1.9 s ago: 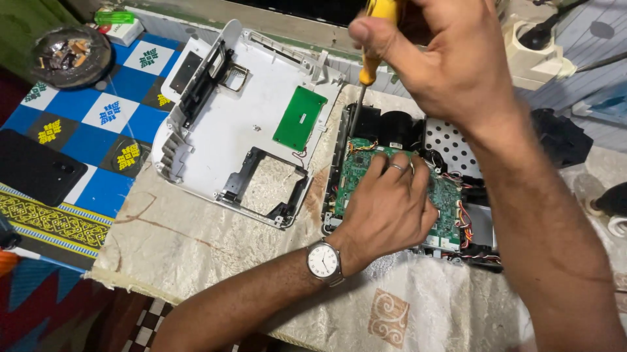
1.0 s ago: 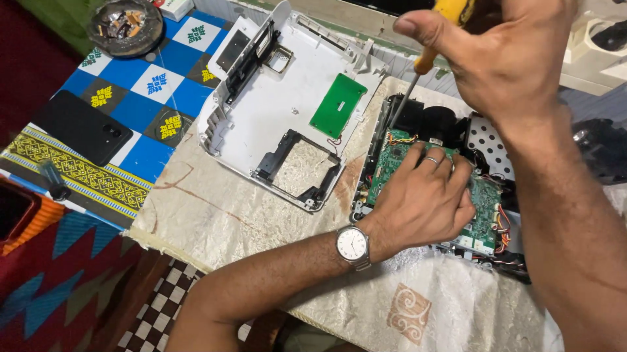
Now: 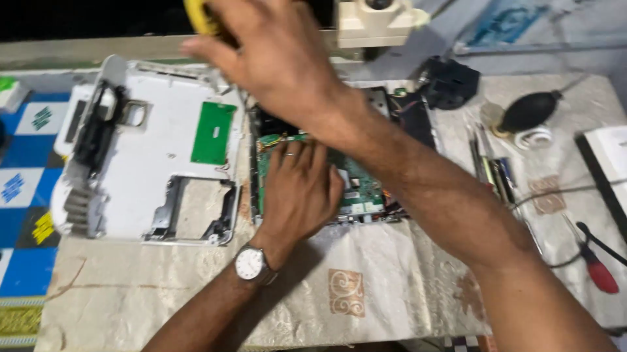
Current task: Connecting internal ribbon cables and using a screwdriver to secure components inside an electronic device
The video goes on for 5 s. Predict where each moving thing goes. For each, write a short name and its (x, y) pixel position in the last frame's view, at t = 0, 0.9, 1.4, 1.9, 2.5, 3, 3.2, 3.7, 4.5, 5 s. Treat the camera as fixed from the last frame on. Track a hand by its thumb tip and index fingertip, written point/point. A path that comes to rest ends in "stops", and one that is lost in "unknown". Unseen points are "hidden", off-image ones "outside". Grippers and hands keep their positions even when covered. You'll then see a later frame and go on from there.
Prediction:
yellow-handled screwdriver: (204, 22) (430, 54) (517, 67) (508, 64) (495, 60) (439, 38) (433, 35) (403, 22) (418, 20) (358, 52)
left hand: (334, 168)/(327, 154) (312, 159)/(322, 138) (311, 154)/(321, 138) (342, 156)/(349, 150) (370, 164)/(369, 138) (326, 140)/(329, 121) (315, 136)/(315, 116) (323, 134)/(326, 114) (325, 123)/(331, 104) (302, 125)/(316, 106)

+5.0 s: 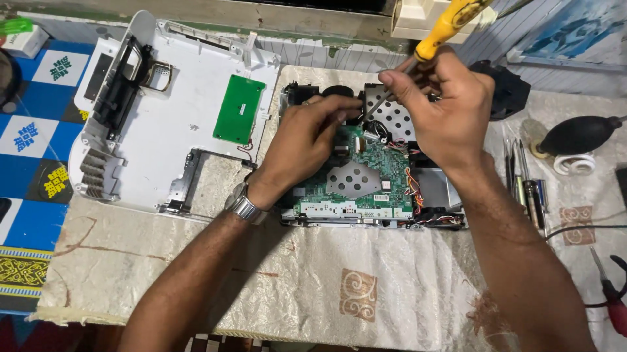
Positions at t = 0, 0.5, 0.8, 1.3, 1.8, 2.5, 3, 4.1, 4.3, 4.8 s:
yellow-handled screwdriver: (425, 51) (413, 56) (412, 60) (400, 71) (403, 80) (414, 75) (417, 73) (407, 68) (408, 65) (401, 72)
left hand: (342, 121)/(362, 102) (339, 130)/(364, 111) (329, 135)/(362, 106) (332, 135)/(359, 113) (341, 130)/(358, 119) (333, 135)/(365, 107) (345, 117)/(365, 106) (348, 131)/(358, 109) (348, 127)/(361, 107) (348, 136)/(358, 115)
right hand: (385, 72)/(401, 72) (378, 79)/(394, 80) (375, 84)/(392, 82) (376, 99)/(368, 90) (368, 106)/(379, 101) (365, 102)/(369, 108) (370, 102)/(376, 115) (373, 106)/(370, 109) (372, 104)/(368, 106) (367, 106)/(374, 105)

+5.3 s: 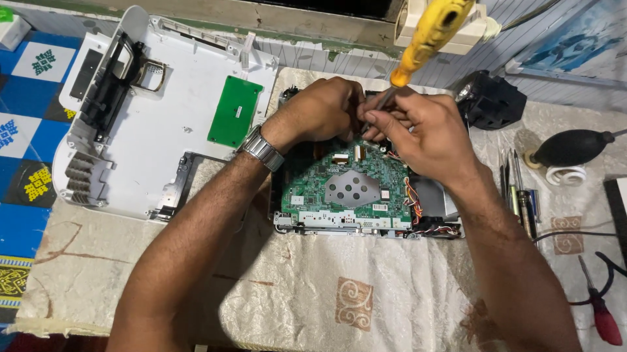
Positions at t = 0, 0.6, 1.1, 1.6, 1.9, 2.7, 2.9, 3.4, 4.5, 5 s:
yellow-handled screwdriver: (402, 76) (410, 74) (390, 70) (385, 75) (390, 74) (397, 75) (415, 71) (449, 77) (496, 168) (481, 238)
left hand: (347, 143)/(357, 124) (347, 142)/(355, 123) (351, 134)/(358, 123) (347, 140)/(357, 122) (348, 139)/(354, 119) (348, 142)/(355, 121) (347, 136)/(354, 125) (348, 142)/(357, 122) (322, 168)/(355, 155) (249, 141)/(260, 124)
right hand: (371, 119)/(365, 112) (376, 114)/(370, 97) (374, 106)/(369, 92) (369, 112)/(365, 102) (365, 111)/(372, 102) (363, 116)/(370, 106) (371, 118)/(369, 111) (384, 115)/(384, 112) (485, 204)/(491, 208) (493, 217)/(487, 207)

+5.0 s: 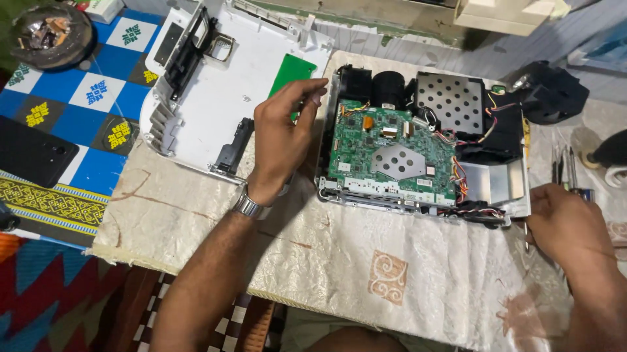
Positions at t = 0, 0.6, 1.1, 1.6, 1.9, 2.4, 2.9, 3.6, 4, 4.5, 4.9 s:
left hand: (313, 97)/(326, 81) (336, 124)/(332, 97) (339, 139)/(337, 97) (342, 129)/(333, 89) (347, 122)/(345, 110) (343, 126)/(351, 122) (345, 130)/(354, 122) (347, 132)/(361, 119) (350, 114)/(356, 105) (362, 103)/(370, 80) (353, 106)/(358, 77)
right hand: (541, 210)/(535, 201) (535, 176)/(531, 156) (519, 181)/(529, 154) (515, 182)/(531, 155) (551, 166)/(569, 155) (370, 133)/(371, 115) (369, 131)/(369, 120) (369, 129)/(371, 121) (370, 132)/(370, 121) (380, 126)/(380, 124) (374, 132)/(375, 124)

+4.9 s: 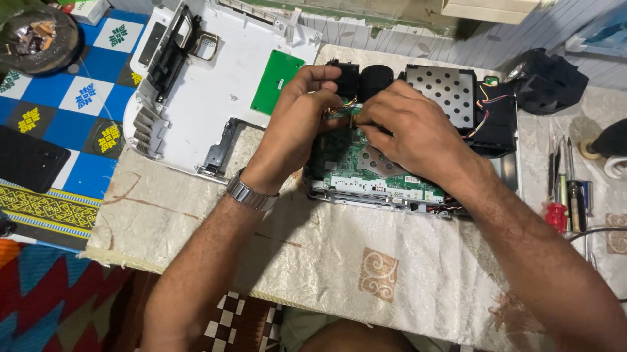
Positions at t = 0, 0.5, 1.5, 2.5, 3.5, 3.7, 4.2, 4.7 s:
left hand: (334, 105)/(340, 74) (314, 99)/(320, 73) (320, 97)/(327, 87) (322, 99)/(328, 90) (341, 137)/(343, 128) (338, 138)/(335, 142) (338, 137)/(350, 123) (357, 140)/(373, 118)
right hand: (358, 130)/(360, 122) (358, 130)/(357, 119) (357, 127)/(357, 120) (356, 127)/(353, 110) (357, 127)/(355, 104) (359, 127)/(357, 105) (388, 97)/(389, 85) (398, 137)/(398, 125)

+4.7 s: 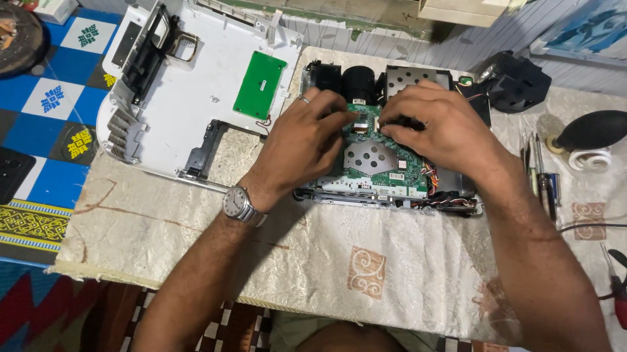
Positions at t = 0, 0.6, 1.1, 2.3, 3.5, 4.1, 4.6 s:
left hand: (342, 138)/(357, 116) (342, 134)/(357, 118) (340, 134)/(357, 118) (342, 138)/(354, 122) (337, 137)/(348, 131) stops

